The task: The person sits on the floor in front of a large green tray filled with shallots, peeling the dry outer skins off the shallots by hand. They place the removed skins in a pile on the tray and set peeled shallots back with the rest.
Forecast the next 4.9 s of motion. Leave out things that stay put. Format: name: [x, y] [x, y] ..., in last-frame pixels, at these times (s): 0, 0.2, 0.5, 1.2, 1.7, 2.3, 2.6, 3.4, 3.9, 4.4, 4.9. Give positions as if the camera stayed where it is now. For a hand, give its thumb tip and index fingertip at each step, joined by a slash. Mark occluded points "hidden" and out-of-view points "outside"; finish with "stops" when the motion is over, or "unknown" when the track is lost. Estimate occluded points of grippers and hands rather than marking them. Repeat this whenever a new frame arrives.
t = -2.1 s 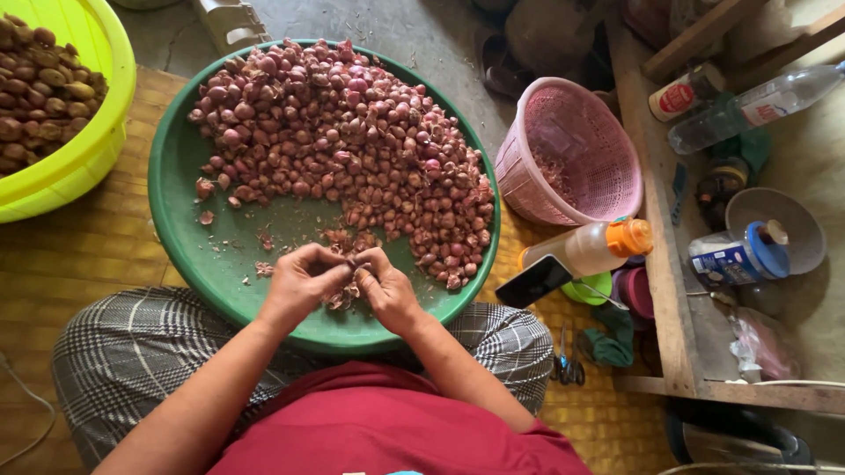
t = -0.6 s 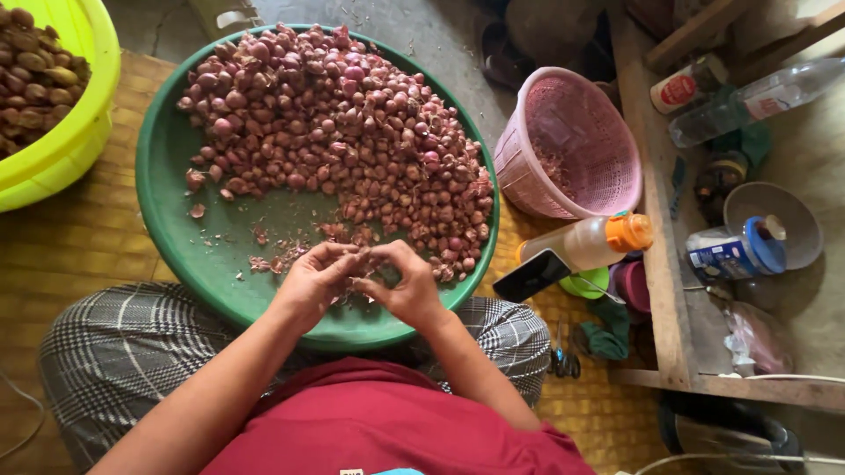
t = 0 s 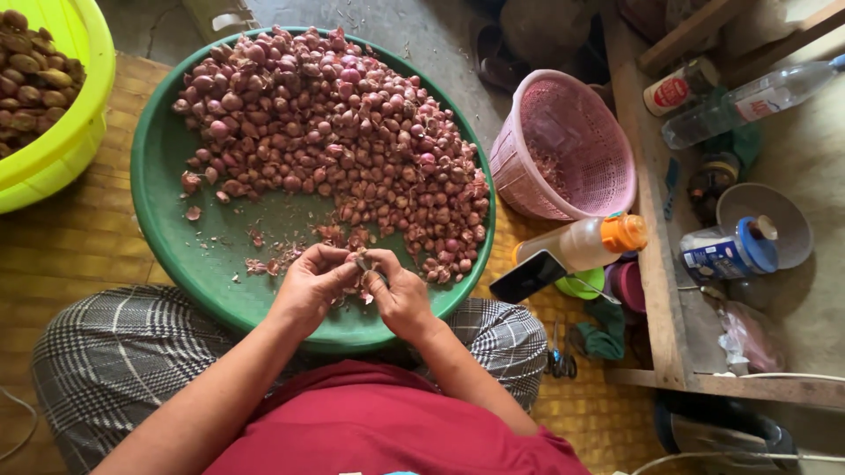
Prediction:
left hand: [347, 263]/[346, 254] [349, 266]/[348, 259] [356, 274]/[353, 268] [355, 272]/[358, 268] [343, 263]/[347, 256] [350, 274]/[350, 259] [344, 268]/[339, 252] [345, 269]/[345, 256] stops
right hand: [368, 273]/[364, 255] [366, 273]/[364, 257] [367, 271]/[367, 262] [364, 271]/[365, 272] [381, 268]/[366, 252] stops

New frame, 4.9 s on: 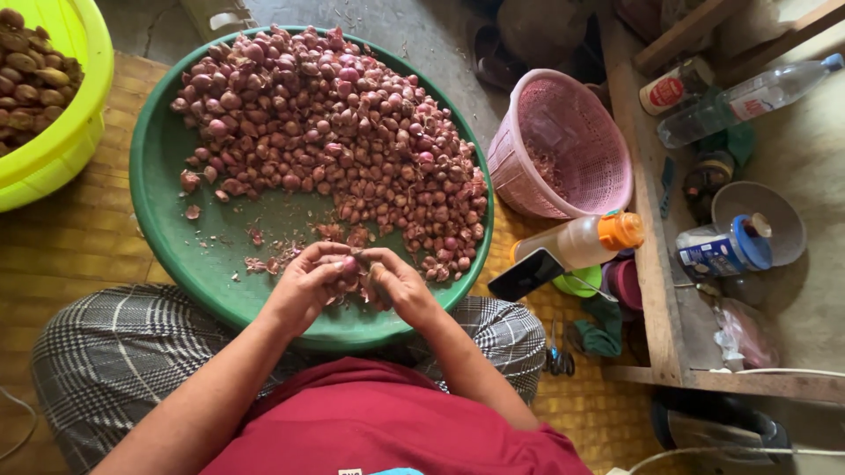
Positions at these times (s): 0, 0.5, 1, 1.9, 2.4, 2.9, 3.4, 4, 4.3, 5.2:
small paring knife: [366, 265] [364, 266] [369, 266] [369, 264] [369, 267] [380, 276] [384, 279] [373, 258] [356, 248] [357, 263]
small reddish shallot: hidden hidden hidden hidden hidden hidden hidden [278, 220] [329, 256] [343, 259]
left hand: [340, 263]/[345, 250] [339, 262]/[347, 252] [343, 269]/[351, 254] [346, 271]/[348, 253] [349, 273]/[347, 263] [200, 153]/[179, 133] [94, 120]/[57, 105] [284, 224]/[283, 215] [326, 261]/[321, 255] [334, 267]/[338, 263]
right hand: [377, 266]/[362, 254] [371, 268]/[358, 256] [373, 270]/[362, 260] [385, 273]/[369, 256] [377, 271]/[362, 259] [382, 264]/[369, 254] [384, 270]/[374, 259] [356, 270]/[357, 247] [337, 263]/[336, 254] [354, 271]/[348, 260]

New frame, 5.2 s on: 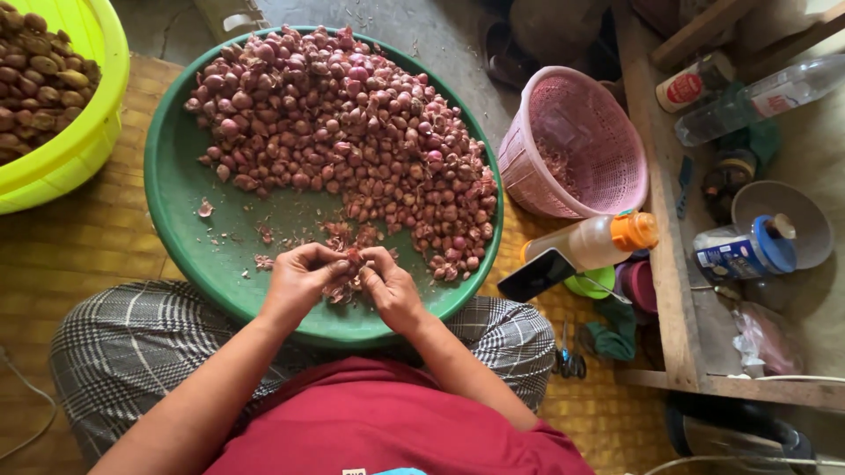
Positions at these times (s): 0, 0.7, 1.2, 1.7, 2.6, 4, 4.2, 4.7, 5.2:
small paring knife: [366, 261] [387, 255] [378, 255] [355, 245] [391, 252] [405, 261] [402, 265] [398, 261] [388, 253]
small brownish shallot: hidden [263, 184] [287, 206] [336, 236] hidden hidden hidden hidden hidden
pink shallot: hidden hidden hidden hidden hidden hidden [309, 209] [328, 216] [358, 260]
left hand: [344, 265]/[347, 261] [274, 190]/[270, 183] [288, 198]/[289, 201] [326, 237]/[327, 232] [147, 118]/[106, 85] [267, 220]/[272, 208] [298, 208]/[305, 199] [334, 222]/[331, 203] [354, 264]/[356, 254]
right hand: [363, 270]/[357, 259] [393, 255]/[381, 242] [384, 255]/[372, 248] [360, 258]/[352, 231] [396, 246]/[383, 242] [395, 272]/[394, 262] [388, 273]/[388, 262] [378, 270]/[385, 251] [377, 262]/[375, 249]

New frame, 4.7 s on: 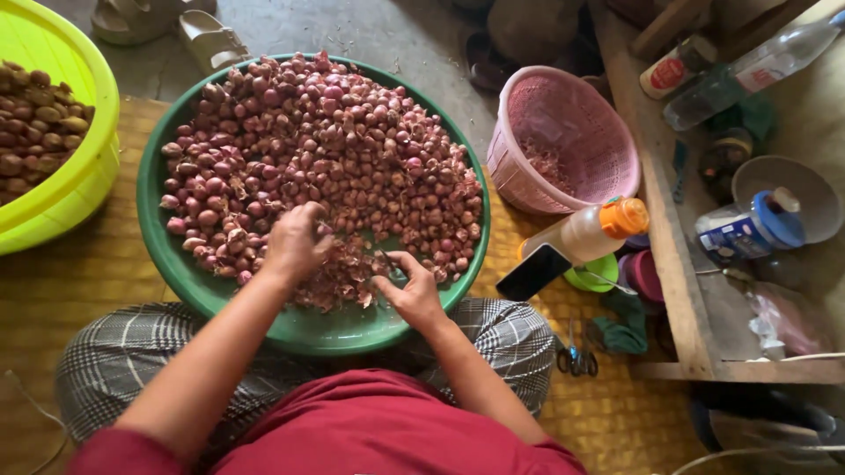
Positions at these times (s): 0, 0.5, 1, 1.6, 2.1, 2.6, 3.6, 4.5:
small paring knife: [393, 269] [382, 262] [368, 271] [374, 268] [368, 276] [362, 276] [379, 274] [380, 267]
pink shallot: [323, 231] [354, 271] [352, 270] [353, 270] [353, 273] [353, 277] [352, 276] hidden
left hand: [330, 236]/[325, 218] [349, 275]/[352, 265] [349, 275]/[350, 266] [348, 276]/[352, 263] [350, 275]/[350, 270] [351, 283]/[346, 276] [354, 272]/[365, 272] [349, 256]/[341, 258]
right hand: [374, 279]/[380, 260] [372, 271]/[370, 259] [371, 279]/[362, 265] [379, 281]/[369, 257] [367, 285]/[361, 262] [365, 285]/[360, 271] [362, 286]/[362, 274] [358, 280]/[362, 265]

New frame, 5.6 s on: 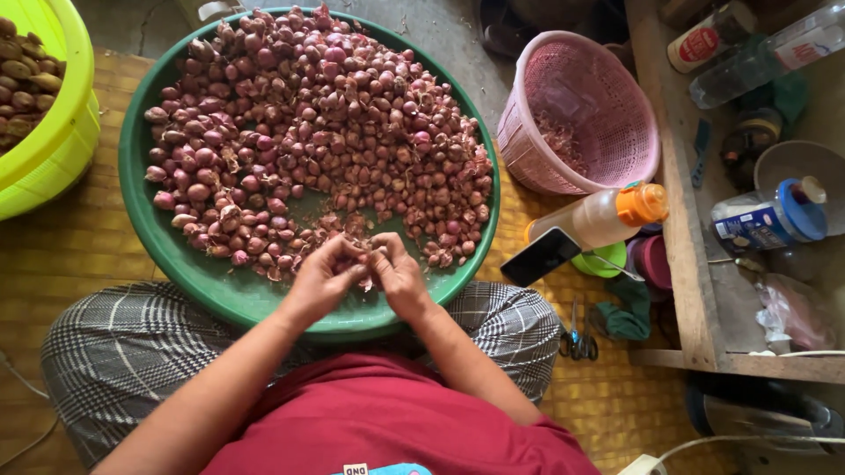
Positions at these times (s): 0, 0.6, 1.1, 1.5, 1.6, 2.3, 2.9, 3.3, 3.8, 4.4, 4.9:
small paring knife: [374, 248] [392, 247] [399, 247] [389, 251] [395, 246] [397, 239] [401, 242] [390, 243] [368, 240] [361, 249] [360, 251]
red shallot: hidden hidden hidden hidden hidden hidden hidden [315, 228] [354, 244] [354, 249] [353, 258]
left hand: [363, 263]/[360, 255] [355, 260]/[356, 247] [350, 255]/[361, 261] [362, 252]/[362, 260] [366, 257]/[368, 258] [369, 272]/[361, 240] [289, 233]/[291, 230] [322, 230]/[319, 224] [343, 245]/[346, 238] [349, 255]/[350, 248] [350, 263]/[350, 254]
right hand: [371, 253]/[369, 243] [375, 257]/[377, 239] [377, 248]/[378, 246] [368, 259]/[371, 257] [373, 253]/[373, 255] [379, 250]/[391, 231] [384, 251]/[384, 239] [372, 253]/[371, 240] [370, 250]/[364, 233] [364, 262]/[358, 246] [365, 255]/[357, 243]

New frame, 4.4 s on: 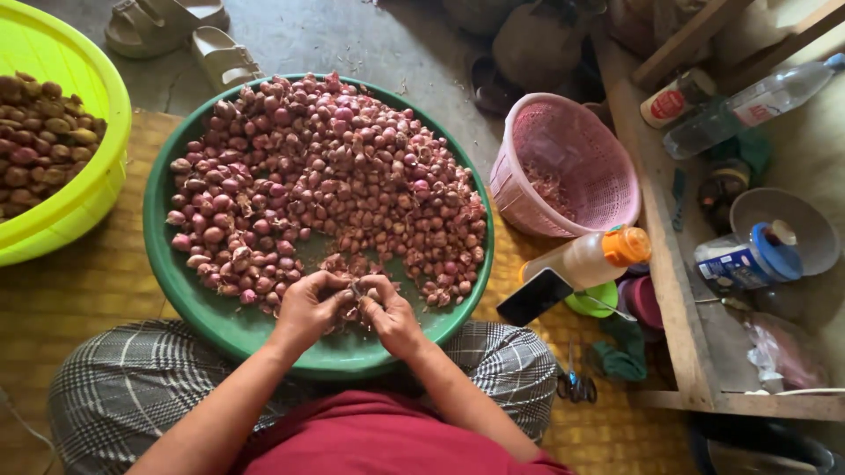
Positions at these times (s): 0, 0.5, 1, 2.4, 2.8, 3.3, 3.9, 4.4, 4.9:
small paring knife: [360, 289] [359, 291] [359, 292] [388, 295] [371, 286] [396, 274] [374, 286] [370, 281] [368, 288]
dry-skinned shallot: hidden hidden hidden hidden hidden [305, 266] [357, 284] [359, 283] [362, 293]
left hand: [348, 295]/[349, 288] [350, 303]/[350, 294] [340, 290]/[344, 288] [302, 276]/[303, 273] [338, 290]/[338, 290] [290, 267]/[304, 264] [346, 288]/[347, 284] [345, 283]/[343, 278] [356, 298]/[355, 295]
right hand: [363, 301]/[358, 286] [364, 295]/[357, 283] [367, 305]/[358, 292] [383, 298]/[376, 291] [350, 298]/[349, 286] [385, 282]/[380, 273] [355, 295]/[356, 286] [375, 291]/[366, 270] [372, 294]/[365, 283]

